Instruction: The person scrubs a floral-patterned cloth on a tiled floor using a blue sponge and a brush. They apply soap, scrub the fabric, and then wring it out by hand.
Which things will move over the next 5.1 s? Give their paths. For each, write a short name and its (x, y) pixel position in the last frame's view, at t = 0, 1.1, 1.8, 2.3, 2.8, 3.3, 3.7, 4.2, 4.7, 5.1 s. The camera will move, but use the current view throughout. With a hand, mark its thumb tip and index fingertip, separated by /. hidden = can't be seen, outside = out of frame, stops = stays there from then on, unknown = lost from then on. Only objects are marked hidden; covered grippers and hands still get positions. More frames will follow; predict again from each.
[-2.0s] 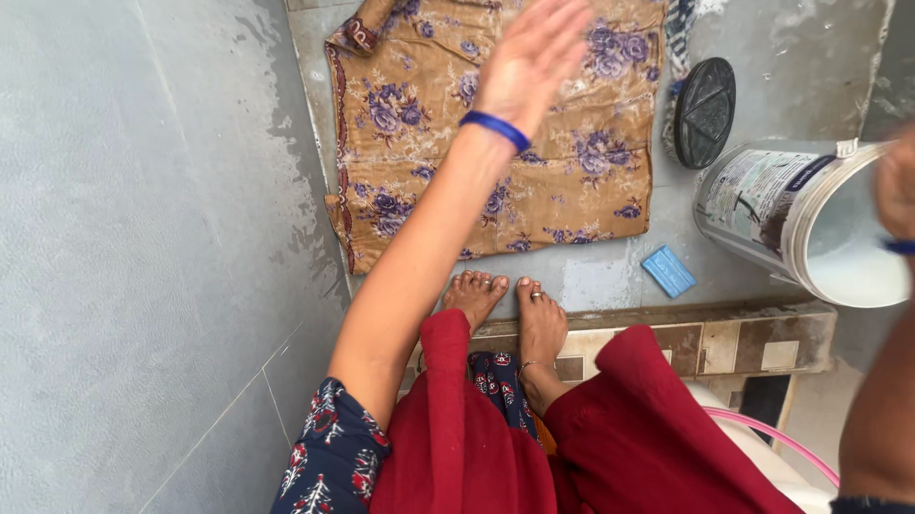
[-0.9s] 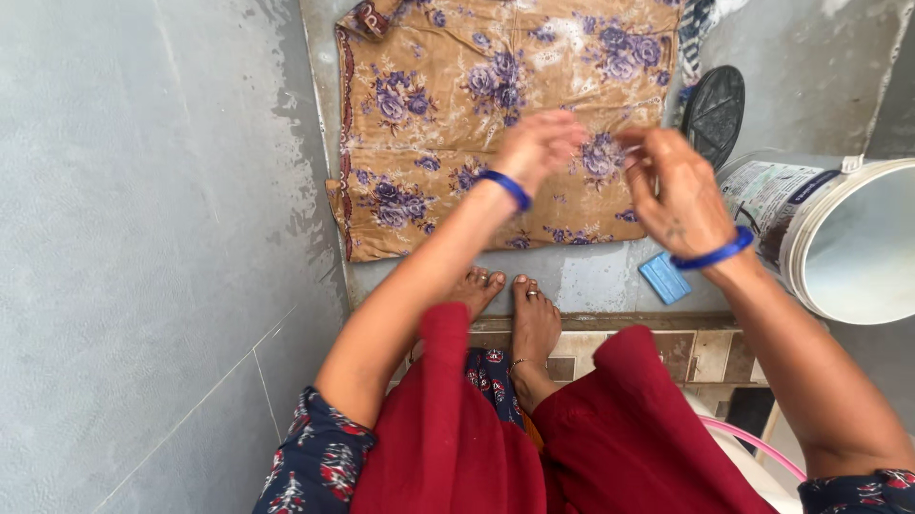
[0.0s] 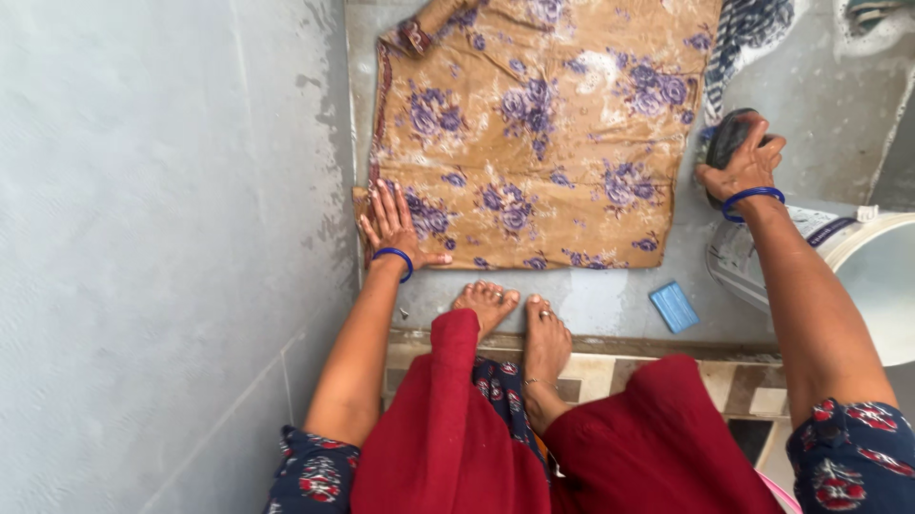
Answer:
tan cloth with purple flowers: (532, 126) (526, 117) (528, 115) (526, 118) (530, 120) (521, 119) (516, 137) (514, 134) (513, 136) (515, 127)
black oval scrub brush: (732, 143) (528, 109) (487, 81) (696, 39) (470, 39) (431, 127) (642, 156) (492, 213) (445, 210) (675, 143)
right hand: (699, 170)/(751, 112) (517, 123)/(528, 104) (469, 105)/(479, 67) (650, 52)/(682, 16) (476, 68)/(473, 44) (444, 147)/(463, 128) (607, 162)/(636, 130) (484, 232)/(488, 198) (439, 227)/(446, 186) (624, 144)/(661, 107)

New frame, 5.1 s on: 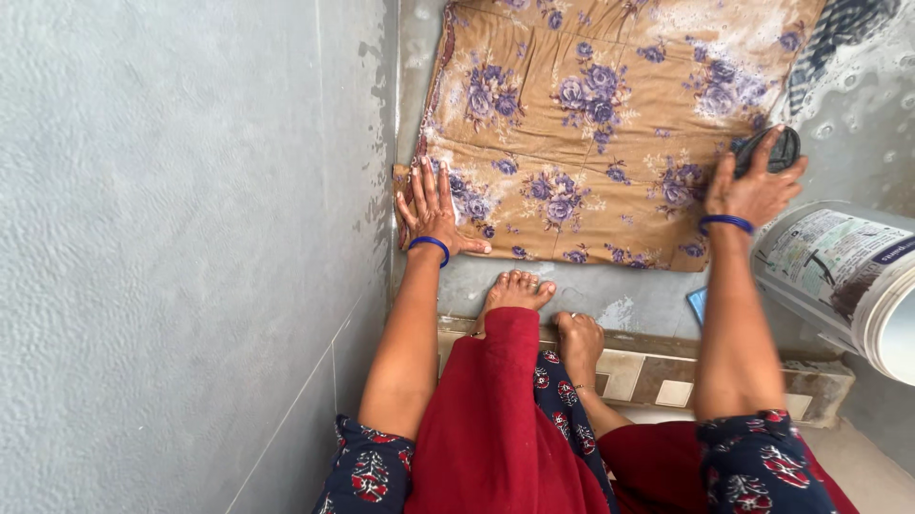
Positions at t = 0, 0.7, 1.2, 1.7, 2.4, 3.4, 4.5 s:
tan cloth with purple flowers: (593, 117) (598, 112) (596, 115) (598, 119) (601, 115) (599, 136) (608, 143)
black oval scrub brush: (763, 154) (722, 39) (751, 3) (526, 103) (573, 156) (736, 151) (620, 50)
left hand: (485, 253)/(438, 163) (486, 250)/(439, 162) (486, 251)/(440, 163) (489, 251)/(445, 164) (494, 248)/(445, 161) (496, 245)/(491, 228) (496, 217)/(451, 122)
right hand: (703, 148)/(753, 113) (663, 70)/(713, 45) (685, 26)/outside (503, 138)/(507, 110) (541, 188)/(553, 141) (721, 130)/(764, 105) (601, 83)/(637, 67)

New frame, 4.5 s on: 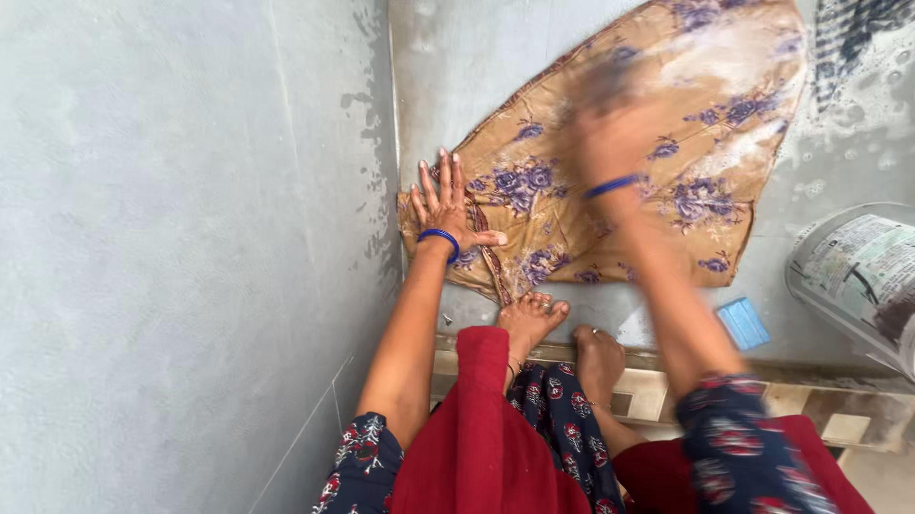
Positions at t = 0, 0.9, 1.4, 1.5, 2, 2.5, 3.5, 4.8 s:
tan cloth with purple flowers: (615, 164) (623, 171) (619, 170) (624, 170) (615, 176) (598, 185) (618, 213) (581, 206)
black oval scrub brush: (606, 86) (516, 109) (619, 94) (542, 158) (890, 148) (876, 166) stops
left hand: (504, 246)/(452, 155) (501, 248)/(455, 154) (502, 248)/(457, 154) (503, 247)/(458, 153) (505, 251)/(457, 158) (494, 178)/(480, 159) (639, 248)/(615, 130) (592, 101)/(560, 75)
right hand: (601, 105)/(637, 86) (537, 132)/(531, 101) (622, 124)/(641, 85) (553, 176)/(554, 143) (815, 138)/(885, 92) (666, 78)/(693, 70) (615, 221)/(617, 151) (631, 142)/(663, 131)

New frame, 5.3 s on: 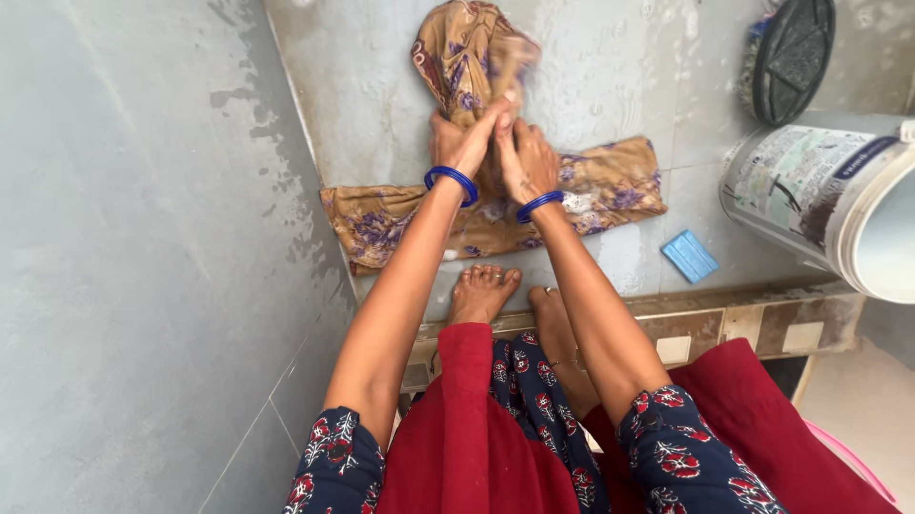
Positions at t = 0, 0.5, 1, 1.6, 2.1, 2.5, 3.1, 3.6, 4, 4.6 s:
tan cloth with purple flowers: (486, 157) (501, 122) (494, 132) (491, 122) (487, 130) (494, 110) (491, 84) (526, 95) (502, 89) (521, 68)
left hand: (508, 104)/(461, 118) (531, 99)/(519, 78) (474, 64)/(485, 58) (527, 61)/(471, 19) (469, 85)/(442, 68) (435, 53)/(456, 68) (466, 220)/(462, 198) (453, 196)/(419, 200) (433, 180)/(400, 160) (546, 135)/(454, 76)
right hand: (502, 120)/(513, 126) (493, 143)/(519, 104) (574, 105)/(483, 88) (519, 115)/(514, 104) (562, 145)/(536, 136) (573, 161)/(524, 125) (631, 52)/(615, 53) (626, 203)/(632, 178) (504, 207)/(522, 183) (513, 222)/(511, 206)

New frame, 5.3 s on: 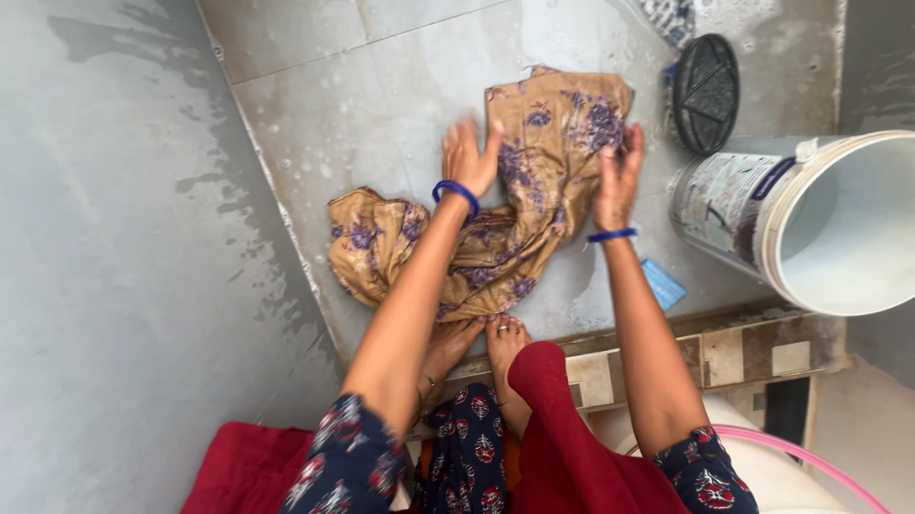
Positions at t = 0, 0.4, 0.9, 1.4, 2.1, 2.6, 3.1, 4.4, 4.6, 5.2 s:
tan cloth with purple flowers: (508, 221) (468, 238) (466, 228) (453, 242) (442, 206) (432, 214) (421, 237) (434, 237) (444, 233) (450, 248)
left hand: (510, 142)/(489, 144) (600, 148)/(584, 146) (545, 186)/(537, 194) (545, 156)/(500, 149) (508, 153)/(495, 151) (503, 153)/(460, 122) (492, 231)/(485, 203) (473, 174)/(463, 175) (503, 229)/(458, 219) (488, 251)/(457, 241)
right hand: (607, 146)/(639, 122) (613, 167)/(597, 163) (558, 194)/(560, 197) (561, 154)/(559, 152) (534, 157)/(536, 166) (512, 147)/(536, 134) (502, 231)/(515, 213) (546, 220)/(572, 217) (516, 255)/(537, 250) (566, 288)/(544, 265)

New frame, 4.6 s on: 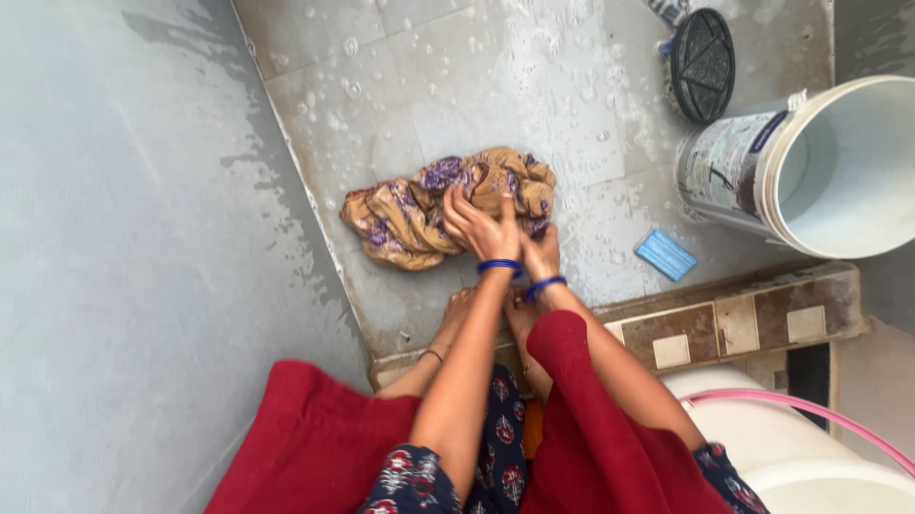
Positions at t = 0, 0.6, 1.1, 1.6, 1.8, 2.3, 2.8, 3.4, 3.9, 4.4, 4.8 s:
tan cloth with purple flowers: (446, 203) (452, 213) (445, 222) (452, 225) (460, 225) (441, 246) (431, 268) (427, 268) (456, 322) (503, 310) (525, 286)
left hand: (502, 191)/(459, 185) (489, 216)/(458, 212) (509, 216)/(494, 184) (508, 211)/(504, 194) (537, 252)/(523, 207) (517, 245)/(501, 211) (498, 232)/(487, 216) (493, 242)/(500, 225) (577, 319)/(573, 281) (574, 225)/(594, 132) (611, 300)/(618, 204)
right hand: (516, 222)/(536, 220) (565, 243)/(543, 223) (575, 249)/(602, 213) (560, 238)/(578, 232) (574, 232)/(582, 218) (543, 249)/(559, 232) (573, 283)/(551, 268) (540, 255)/(555, 263) (578, 387)/(607, 229) (665, 308)/(652, 268) (631, 121)/(648, 108)

